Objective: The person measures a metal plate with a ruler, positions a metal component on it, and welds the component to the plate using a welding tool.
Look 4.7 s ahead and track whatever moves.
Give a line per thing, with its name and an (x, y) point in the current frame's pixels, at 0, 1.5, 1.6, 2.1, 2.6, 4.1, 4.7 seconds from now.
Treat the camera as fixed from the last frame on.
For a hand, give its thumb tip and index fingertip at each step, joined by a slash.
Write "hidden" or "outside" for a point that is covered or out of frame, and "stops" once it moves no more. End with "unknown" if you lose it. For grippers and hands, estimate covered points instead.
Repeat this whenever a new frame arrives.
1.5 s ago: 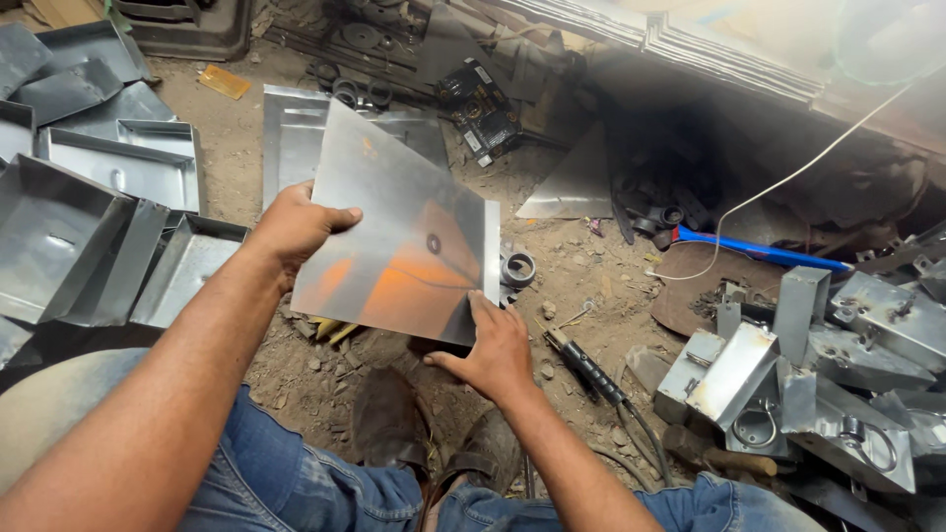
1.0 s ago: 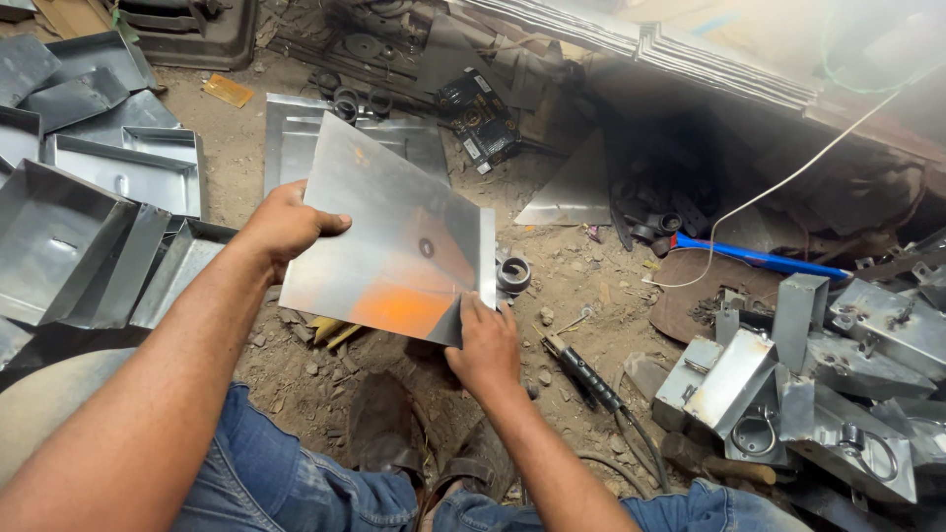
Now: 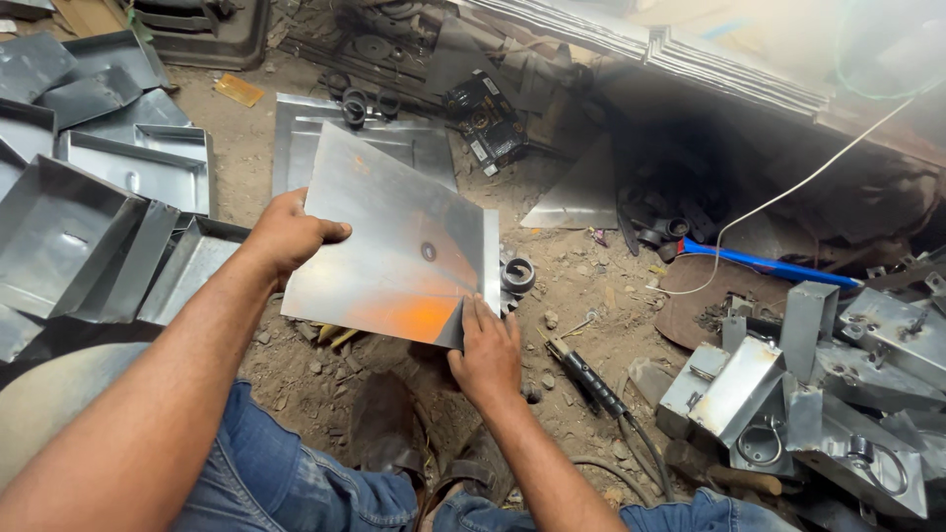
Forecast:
left hand: (348, 229)/(345, 207) (355, 233)/(349, 199) (355, 234)/(349, 205) (353, 239)/(342, 207) (355, 240)/(343, 208) (364, 253)/(338, 218) (363, 253)/(334, 215)
right hand: (459, 352)/(473, 296) (451, 369)/(484, 295) (450, 369)/(481, 296) (436, 377)/(481, 292) (438, 383)/(482, 292) (439, 374)/(486, 293) (470, 352)/(512, 297)

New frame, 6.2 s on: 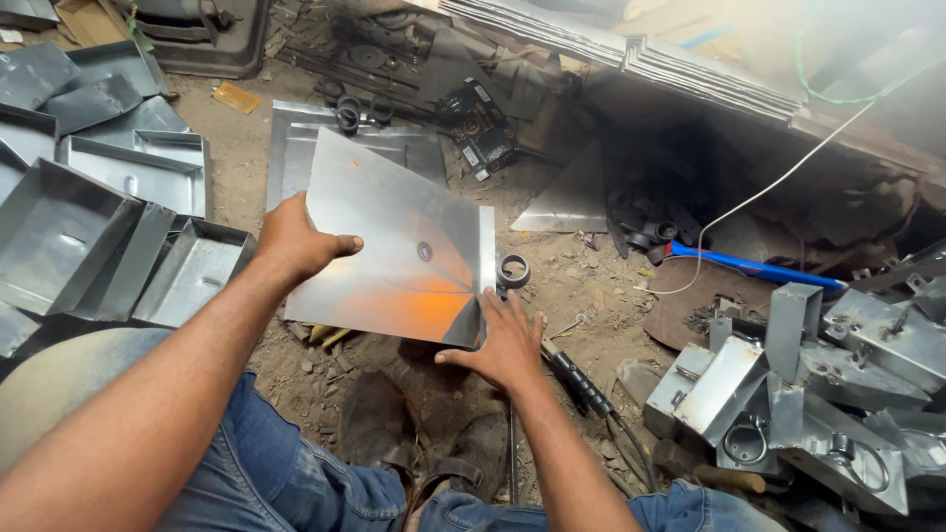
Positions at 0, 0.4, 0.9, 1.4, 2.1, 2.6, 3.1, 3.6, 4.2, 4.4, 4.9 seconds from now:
left hand: (359, 247)/(331, 211) (356, 249)/(329, 215) (358, 248)/(329, 216) (352, 255)/(329, 225) (353, 251)/(328, 219) (353, 253)/(325, 220) (345, 244)/(325, 211) (347, 243)/(319, 207) (350, 238)/(322, 201) (350, 236)/(323, 198) (359, 226)/(334, 188)
right hand: (437, 369)/(487, 295) (437, 368)/(487, 289) (434, 369)/(488, 291) (438, 365)/(488, 290) (441, 369)/(487, 288) (442, 370)/(486, 289) (414, 373)/(461, 286) stops

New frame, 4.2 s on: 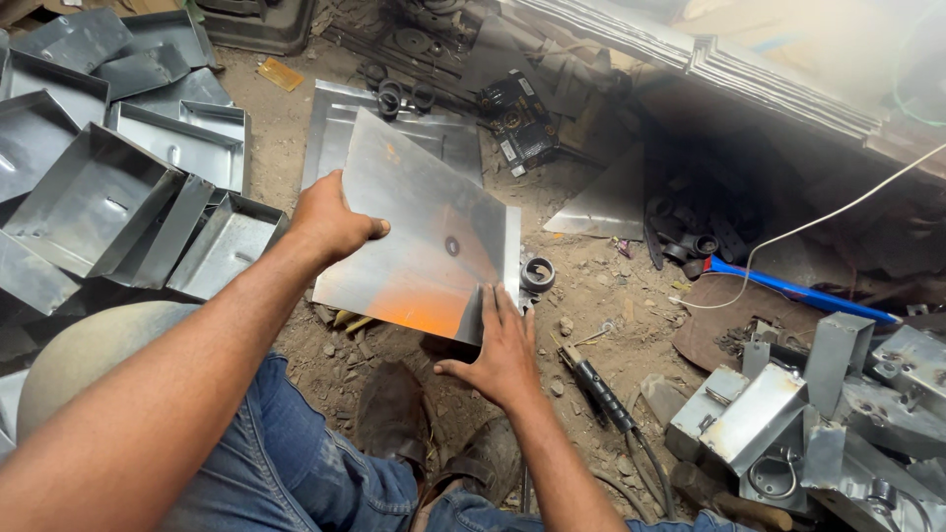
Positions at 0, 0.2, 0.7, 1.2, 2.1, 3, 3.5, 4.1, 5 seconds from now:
shiny metal plate with bent edge: (420, 239) (421, 236) (429, 231) (432, 230) (433, 222) (435, 221) (416, 227) (406, 237) (403, 245)
left hand: (385, 230)/(359, 190) (385, 227)/(361, 187) (395, 218)/(372, 178) (400, 212)/(378, 171) (405, 206)/(385, 164) (413, 205)/(383, 161) (386, 204)/(379, 180) (372, 199)/(370, 195) (460, 214)/(454, 170)
right hand: (433, 379)/(491, 285) (432, 377)/(492, 285) (435, 372)/(495, 284) (547, 326)/(581, 305) (486, 313)/(503, 290) (484, 311)/(502, 289) (435, 348)/(491, 290) (450, 346)/(494, 291) (450, 349)/(493, 292)

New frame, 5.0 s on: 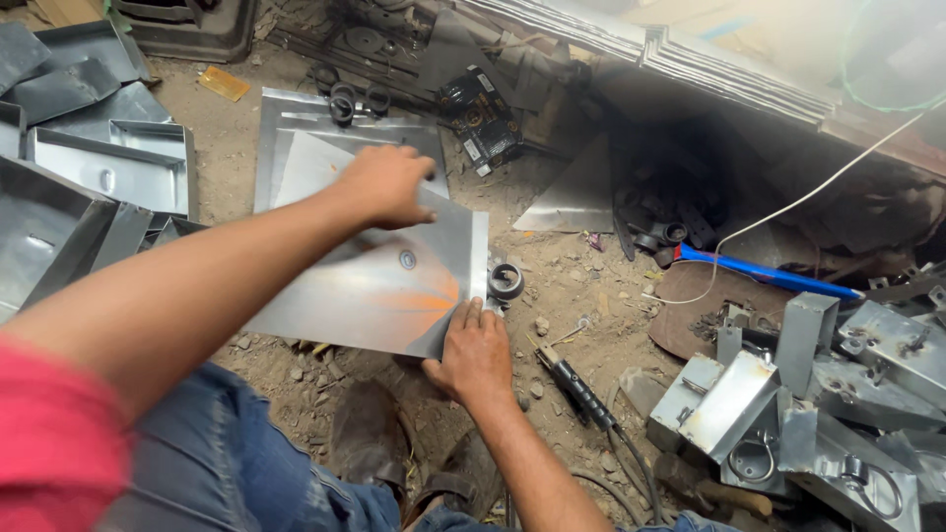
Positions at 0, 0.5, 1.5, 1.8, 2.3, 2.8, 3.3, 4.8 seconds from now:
shiny metal plate with bent edge: (372, 259) (386, 262) (402, 272) (404, 271) (402, 276) (403, 278) (409, 286) (405, 279)
black welding electrode holder: (575, 387) (575, 387) (576, 376) (573, 376) (621, 352) (502, 348) (510, 345) (494, 350)
left hand: (430, 222)/(421, 176) (453, 227)/(429, 210) (451, 225)/(428, 213) (455, 225)/(432, 205) (456, 226)/(434, 201) (454, 228)/(434, 206) stops
right hand: (430, 363)/(471, 300) (434, 361)/(475, 295) (575, 396)/(598, 365) (577, 395)/(588, 375) (578, 380)/(621, 364) (484, 374)/(517, 342) (488, 369)/(519, 355) (482, 382)/(513, 366)

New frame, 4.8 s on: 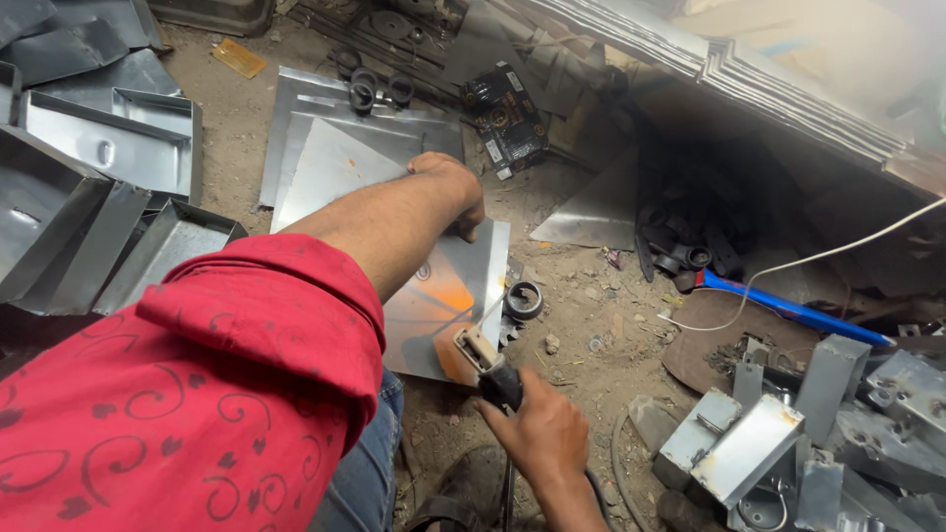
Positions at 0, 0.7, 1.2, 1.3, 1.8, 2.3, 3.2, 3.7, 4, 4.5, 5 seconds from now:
black welding electrode holder: (495, 377) (498, 379) (502, 395) (500, 395) (503, 382) stops

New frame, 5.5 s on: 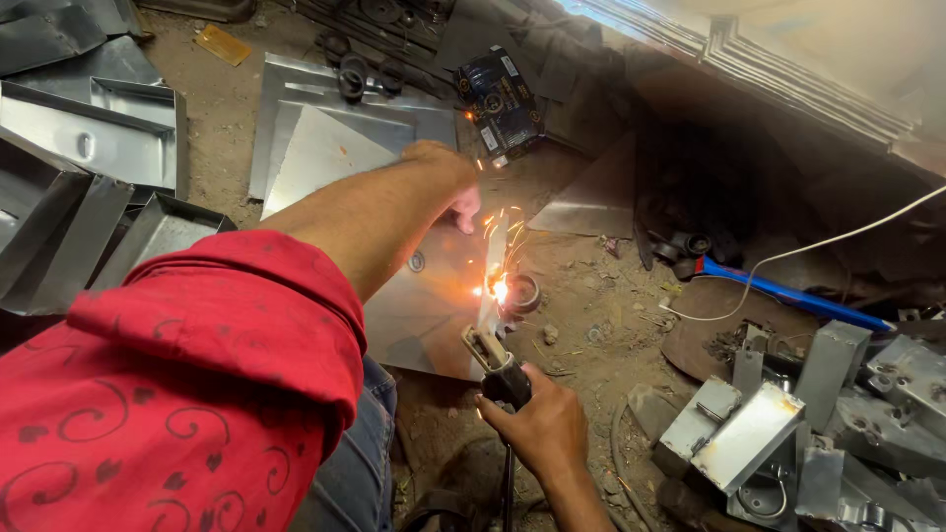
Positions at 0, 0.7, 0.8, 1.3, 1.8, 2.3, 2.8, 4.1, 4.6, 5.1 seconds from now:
black welding electrode holder: (501, 375) (500, 381) (497, 376) (493, 375) (500, 373) (503, 373) (498, 384) (508, 378) (505, 393) (553, 414)
right hand: (481, 399)/(507, 389) (481, 405)/(509, 375) (479, 402)/(505, 381) (474, 401)/(506, 385) (471, 398)/(507, 387) (471, 397)/(501, 385) (475, 408)/(498, 386) (482, 401)/(502, 378) (479, 418)/(498, 399) (531, 436)/(548, 417)

